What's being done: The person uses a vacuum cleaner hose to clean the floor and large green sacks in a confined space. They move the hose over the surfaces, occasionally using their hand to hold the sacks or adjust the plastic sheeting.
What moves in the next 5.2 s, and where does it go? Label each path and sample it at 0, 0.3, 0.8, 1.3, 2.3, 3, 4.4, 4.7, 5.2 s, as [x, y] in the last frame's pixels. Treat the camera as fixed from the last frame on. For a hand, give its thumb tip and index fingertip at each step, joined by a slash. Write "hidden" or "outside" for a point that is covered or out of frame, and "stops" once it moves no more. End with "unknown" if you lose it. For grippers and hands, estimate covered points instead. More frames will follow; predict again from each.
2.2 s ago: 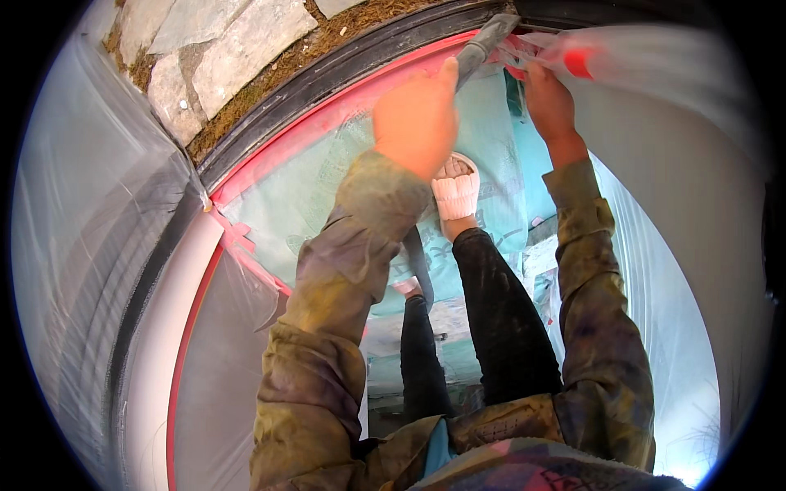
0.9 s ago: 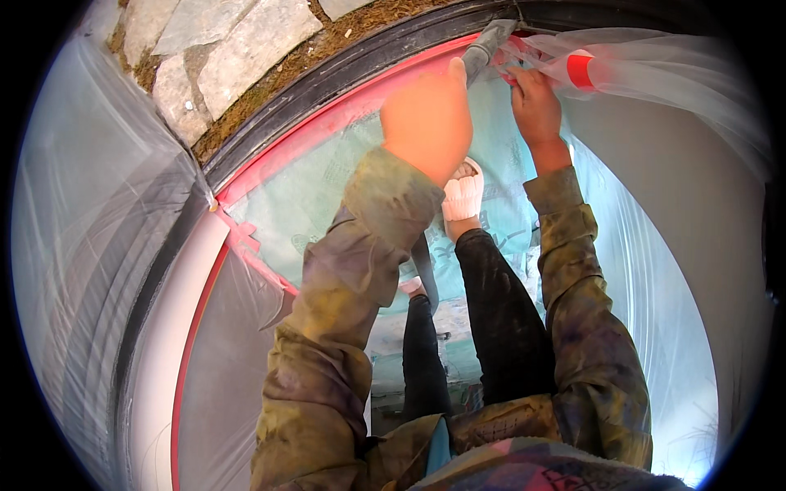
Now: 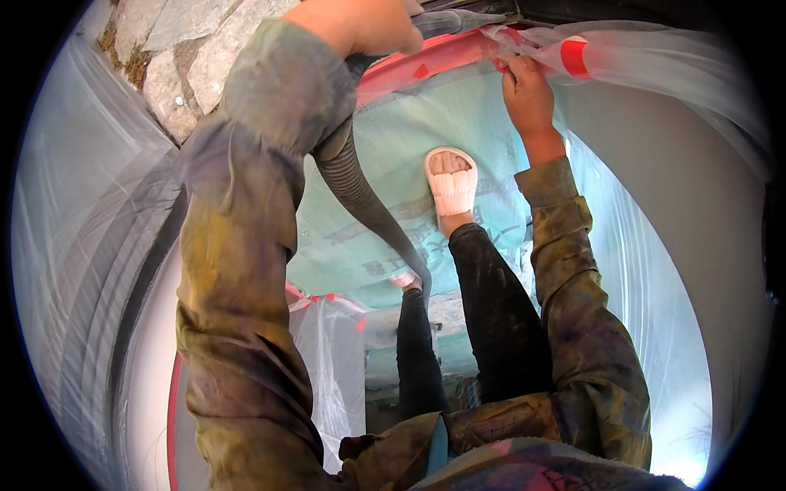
grey ribbed vacuum hose with nozzle: [350, 184] [364, 163] [339, 245] [518, 167] [525, 171] [241, 254] [382, 216] [523, 193] [553, 190]
left hand: [407, 43]/[418, 28] [426, 32]/[429, 23] [376, 101]/[374, 63] [373, 128]/[330, 97] [475, 290]/[473, 182] [217, 294]/[239, 252] [291, 271]/[317, 224] [332, 112]/[321, 94] [384, 86]/[386, 57]
right hand: [506, 70]/[497, 57] [498, 65]/[490, 51] [439, 61]/[441, 26] [419, 39]/[421, 25] [429, 60]/[419, 42] [329, 96]/[320, 85] [349, 93]/[348, 81] [358, 95]/[354, 81] [413, 67]/[411, 53]

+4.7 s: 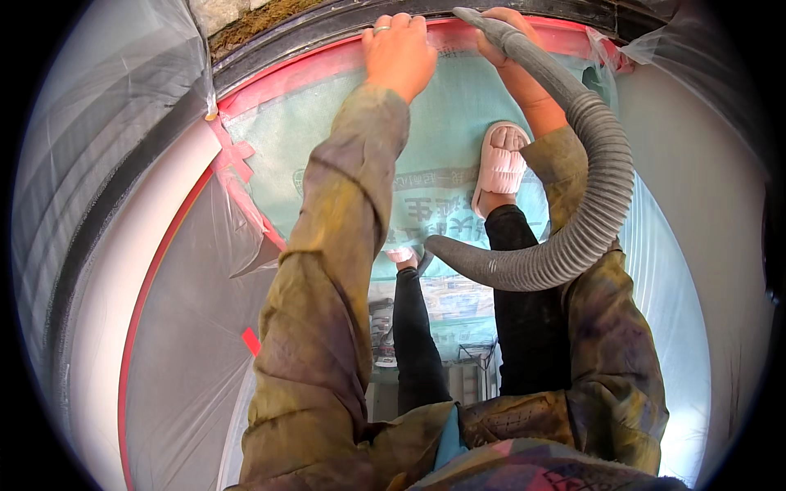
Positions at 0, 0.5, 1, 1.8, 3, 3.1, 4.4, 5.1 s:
grey ribbed vacuum hose with nozzle: [607, 190] [627, 196] [650, 189] [589, 163] [301, 175] [225, 195] [314, 155] [598, 180]
left hand: [425, 44]/[417, 22] [483, 43]/[492, 17] [517, 30]/[512, 22] [368, 51]/[377, 28] [277, 87]/[264, 71] [297, 73]/[282, 56] [322, 100]/[256, 100] [332, 107]/[261, 101]
right hand: [472, 36]/[474, 20] [532, 36]/[538, 24] [570, 35]/[574, 29] [439, 30]/[447, 25] [278, 69]/[276, 54] [285, 63]/[285, 45] [357, 24]/[353, 6] [492, 36]/outside

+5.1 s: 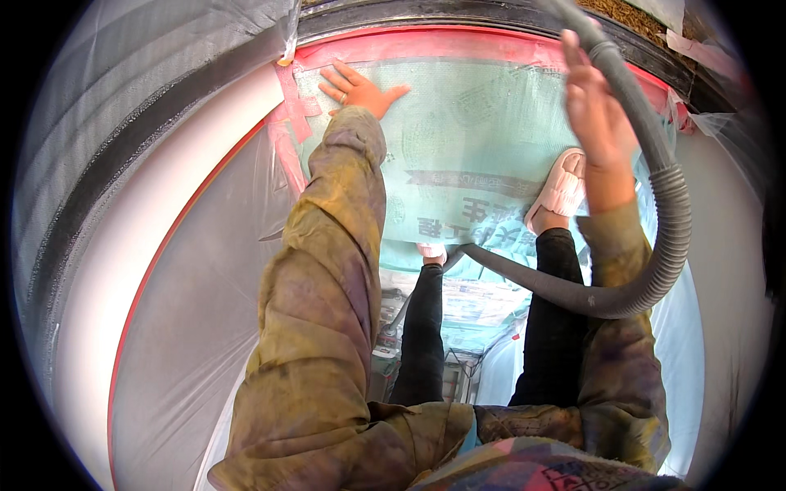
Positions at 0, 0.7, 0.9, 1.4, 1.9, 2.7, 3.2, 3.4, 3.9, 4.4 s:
grey ribbed vacuum hose with nozzle: [671, 227] [628, 134] [567, 121] hidden hidden hidden hidden hidden hidden hidden
right hand: [619, 82]/[576, 26] [537, 8]/outside [455, 19]/outside unknown

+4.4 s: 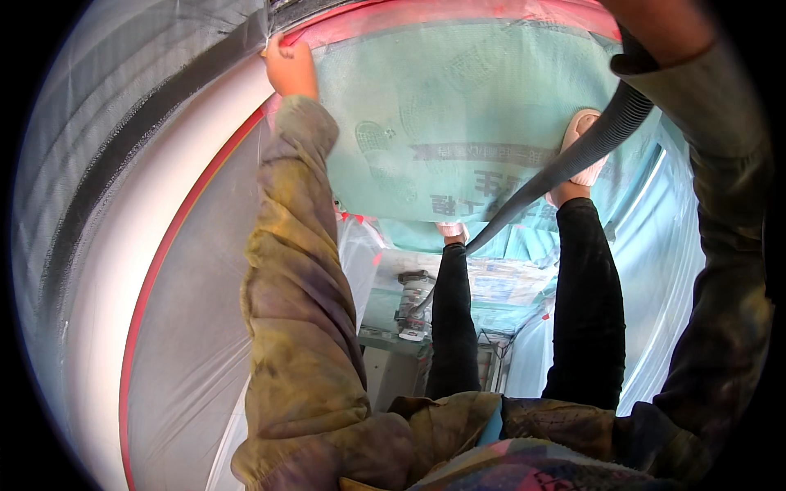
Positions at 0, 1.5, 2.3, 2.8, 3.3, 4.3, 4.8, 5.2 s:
grey ribbed vacuum hose with nozzle: hidden hidden [532, 96] [494, 131] [524, 117] [499, 62] [693, 214] [670, 225]
left hand: [322, 40]/[291, 35] [389, 61]/[313, 78] [391, 61]/[313, 77] [382, 65]/[307, 84] [388, 64]/[309, 82] [390, 58]/[313, 77] [384, 61]/[309, 80] [384, 62]/[309, 82]

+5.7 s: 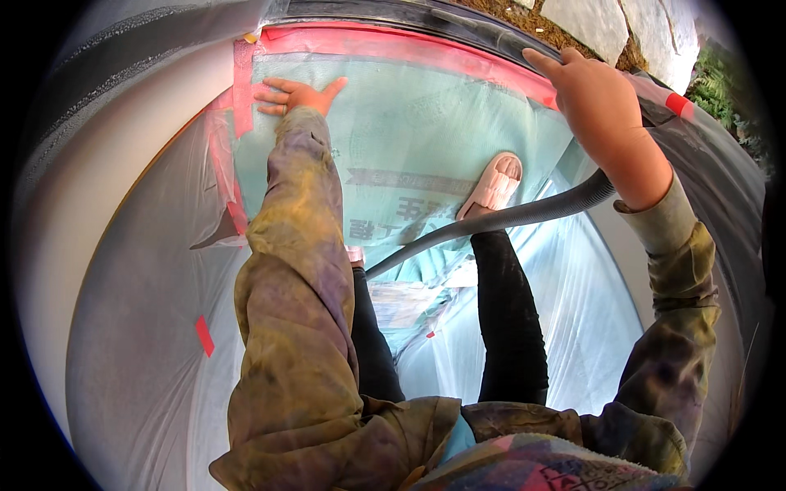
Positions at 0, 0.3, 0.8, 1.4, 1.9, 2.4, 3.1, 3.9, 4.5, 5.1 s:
grey ribbed vacuum hose with nozzle: [571, 200] [510, 166] [580, 234] [556, 238] [520, 260] [489, 282] [491, 287] [394, 301] [458, 284] [436, 280]
left hand: [345, 84]/[263, 83] [348, 80]/[265, 80] [341, 78]/[262, 79] [334, 200]/[293, 179] [387, 357]/[364, 331] [379, 352]/[366, 331] [374, 352]/[365, 333] [375, 353]/[366, 335] [363, 354]/[356, 335] [350, 355]/[346, 336]
right hand: [566, 82]/[530, 47] [441, 25]/[437, 21] [627, 162]/[616, 127] [617, 161]/[607, 135] [555, 166]/[537, 127] [497, 172]/[494, 137] [523, 163]/[528, 130] [351, 171]/[351, 140] [489, 205]/[498, 180] [461, 188]/[474, 163]

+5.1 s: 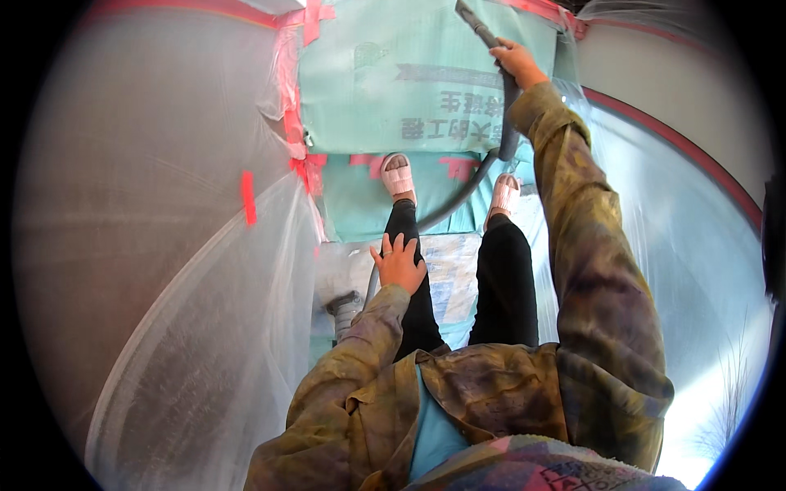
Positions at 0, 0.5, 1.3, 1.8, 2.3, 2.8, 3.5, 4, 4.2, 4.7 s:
grey ribbed vacuum hose with nozzle: [494, 155] [472, 182] [504, 168] [517, 170] [524, 171] [480, 201] [515, 183] [512, 178] [503, 176] [445, 215]
left hand: [419, 263]/[412, 241] [427, 266]/[420, 245] [433, 267]/[426, 248] stops
right hand: [488, 50]/[491, 40] [459, 101]/[458, 81] [509, 135]/[506, 119] [544, 156]/[545, 146] [562, 116]/[558, 113] [498, 183]/[493, 165] [526, 192]/[526, 176] [533, 177]/[534, 167] [516, 181]/[515, 165] [381, 131]/[374, 122]

